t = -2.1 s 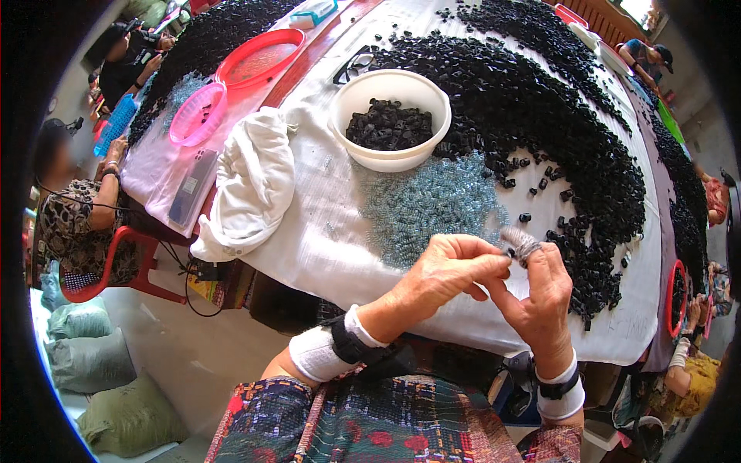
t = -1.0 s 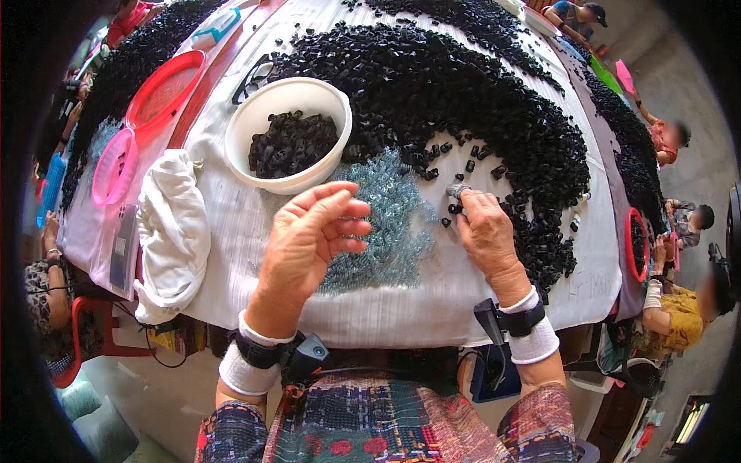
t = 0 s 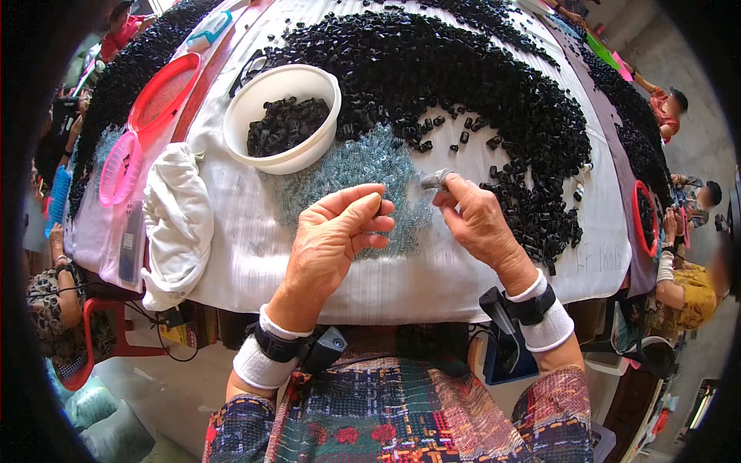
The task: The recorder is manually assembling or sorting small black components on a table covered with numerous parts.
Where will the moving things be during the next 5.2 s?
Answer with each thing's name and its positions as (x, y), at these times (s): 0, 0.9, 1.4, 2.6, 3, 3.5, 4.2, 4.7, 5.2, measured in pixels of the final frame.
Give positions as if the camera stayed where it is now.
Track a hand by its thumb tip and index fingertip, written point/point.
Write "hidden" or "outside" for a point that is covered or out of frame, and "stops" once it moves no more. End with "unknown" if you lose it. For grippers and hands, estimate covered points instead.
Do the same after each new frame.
small black plastic cap: (382, 201) (387, 216) (398, 219) (429, 237) (425, 241) (423, 236) (418, 235) (405, 225) (399, 224)
left hand: (367, 195)/(379, 189) (380, 221)/(388, 210) (391, 227)/(396, 216) (425, 247)/(427, 233) (424, 251)/(424, 236) (422, 248)/(420, 233) (419, 246)/(417, 230) (402, 237)/(403, 224) (397, 235)/(398, 222)
right hand: (449, 200)/(441, 183) (454, 226)/(449, 204) (460, 223)/(453, 202) (447, 234)/(444, 216) (441, 239)/(436, 222) (442, 235)/(436, 217) (431, 238)/(426, 217) (467, 188)/(464, 175) (451, 195)/(453, 178)

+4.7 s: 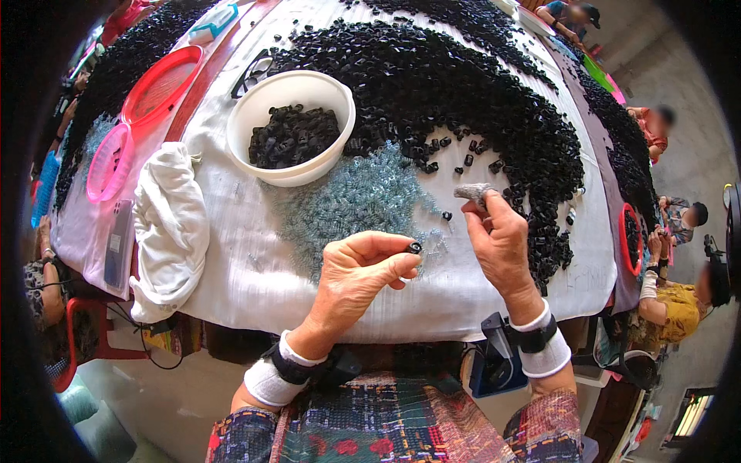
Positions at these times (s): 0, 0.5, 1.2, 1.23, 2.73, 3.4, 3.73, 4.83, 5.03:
small black plastic cap: (415, 248) (409, 247) (441, 259) (443, 260) (443, 264) (441, 263) (438, 273) hidden hidden
left hand: (412, 260)/(412, 246) (408, 257)/(407, 244) (437, 272)/(434, 259) (439, 272)/(436, 259) (439, 264)/(436, 261) (429, 256)/(433, 258) (431, 264)/(434, 266) (285, 124)/(306, 120) (308, 144)/(327, 138)
right hand: (473, 211)/(471, 198) (454, 215)/(457, 199) (461, 260)/(459, 243) (460, 259)/(459, 243) (430, 280)/(452, 262) (437, 273)/(456, 259) (426, 277)/(443, 262) (486, 224)/(486, 207) (482, 230)/(486, 209)

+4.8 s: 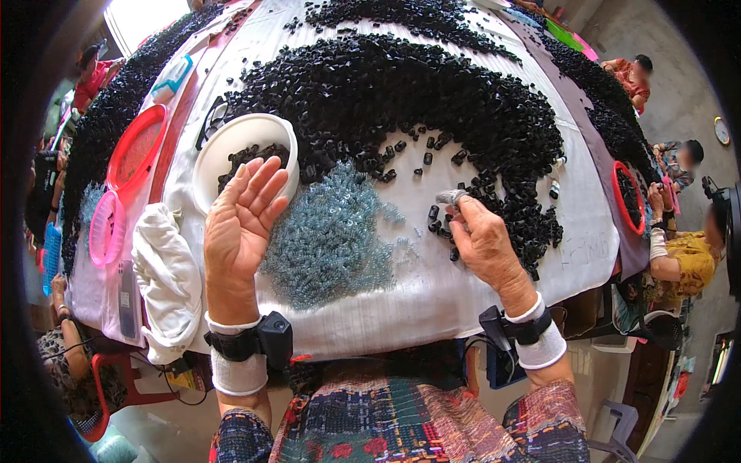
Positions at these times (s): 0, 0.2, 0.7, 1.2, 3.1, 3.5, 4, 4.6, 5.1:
small black plastic cap: hidden hidden (420, 243) (381, 262) (406, 268) (407, 268) (398, 262) (370, 258) (373, 262)
left hand: (237, 172)/(257, 162) (258, 187)/(276, 176) (375, 249)/(385, 243) (370, 260)/(377, 247) (403, 276)/(403, 263) (405, 277)/(405, 264) (394, 272)/(393, 259) (363, 267)/(362, 256) (367, 271)/(368, 259)
right hand: (457, 219)/(452, 203) (454, 227)/(454, 205) (431, 251)/(427, 219) (439, 229)/(436, 206) (424, 266)/(419, 250) (422, 267)/(421, 254) (440, 248)/(432, 231) (431, 248)/(425, 234) (454, 197)/(453, 191)

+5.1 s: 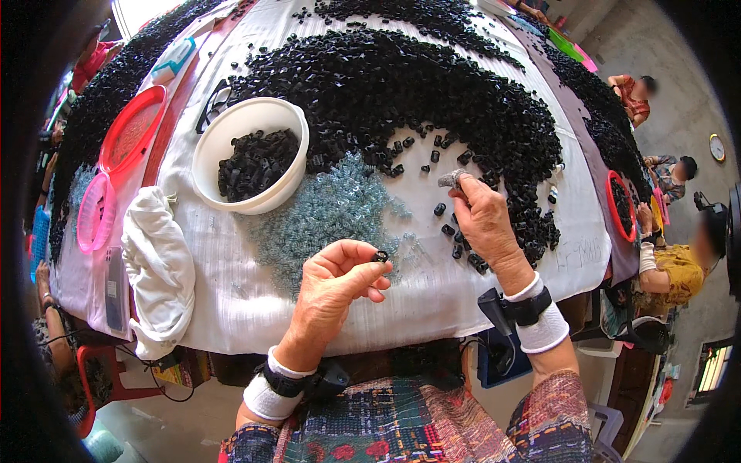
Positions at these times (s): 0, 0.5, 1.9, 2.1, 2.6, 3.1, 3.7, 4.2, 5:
small black plastic cap: (381, 256) (377, 256) (388, 256) (393, 257) (394, 257) (391, 257) (386, 260) (396, 260) (389, 257)
left hand: (375, 265)/(375, 252) (372, 264)/(372, 255) (384, 263)/(382, 254) (388, 264)/(387, 255) (390, 266)/(387, 256) (388, 265)/(385, 255) (386, 268)/(383, 257) (393, 268)/(390, 256) (386, 263)/(383, 253)
right hand: (459, 195)/(459, 189) (493, 206)/(492, 199) (509, 194)/(504, 181) (492, 242)/(484, 237) (526, 198)/(520, 186) (486, 192)/(480, 171) (494, 214)/(494, 209) (501, 203)/(496, 183) (479, 182)/(478, 157)

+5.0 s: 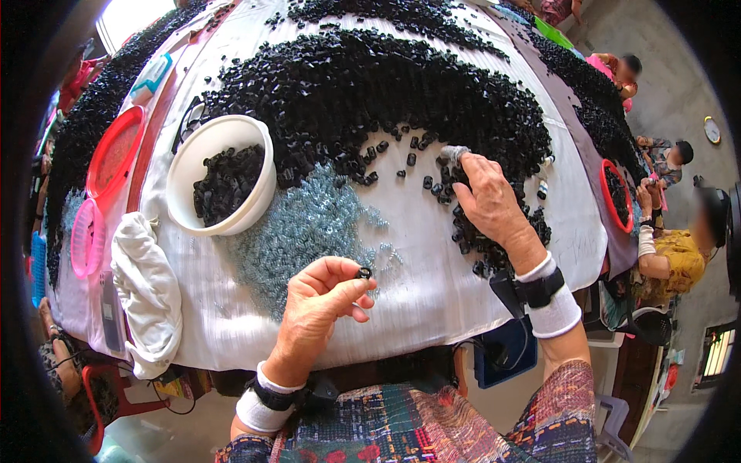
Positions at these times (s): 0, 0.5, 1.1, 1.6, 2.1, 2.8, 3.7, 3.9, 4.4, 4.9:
handful of black plastic caps: hidden (432, 107) (404, 173) (422, 229) (414, 235) hidden hidden hidden hidden hidden
right hand: (461, 184)/(459, 158) (431, 115)/(434, 95) (415, 170)/(412, 156) (447, 222)/(439, 212) (427, 223)/(421, 211) (415, 239)/(407, 228) (429, 235)/(426, 229) (433, 236)/(431, 229) (409, 227)/(401, 210) (409, 229)/(401, 211)

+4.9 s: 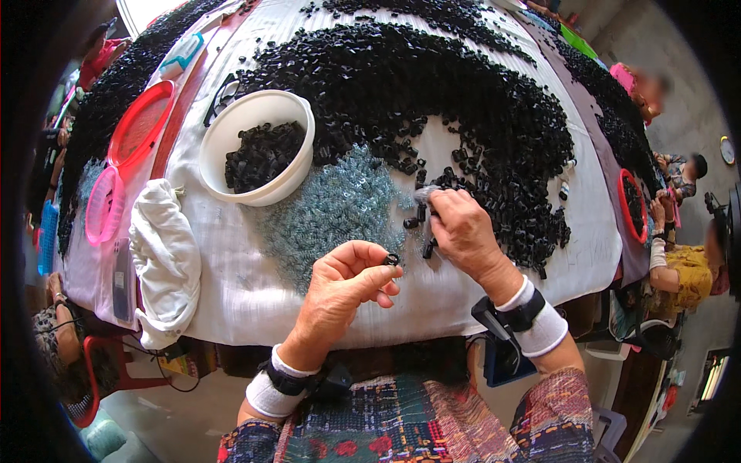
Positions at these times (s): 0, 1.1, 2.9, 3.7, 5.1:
small black plastic cap: (391, 259) (416, 255) (416, 267) hidden hidden
left hand: (383, 266)/(384, 255) (414, 266)/(410, 255) (405, 261)/(409, 263) (283, 159)/(306, 159) (400, 250)/(411, 244)
right hand: (436, 214)/(430, 196) (429, 253)/(433, 239) (409, 276)/(425, 261) (461, 239)/(469, 217) (435, 260)/(431, 229)

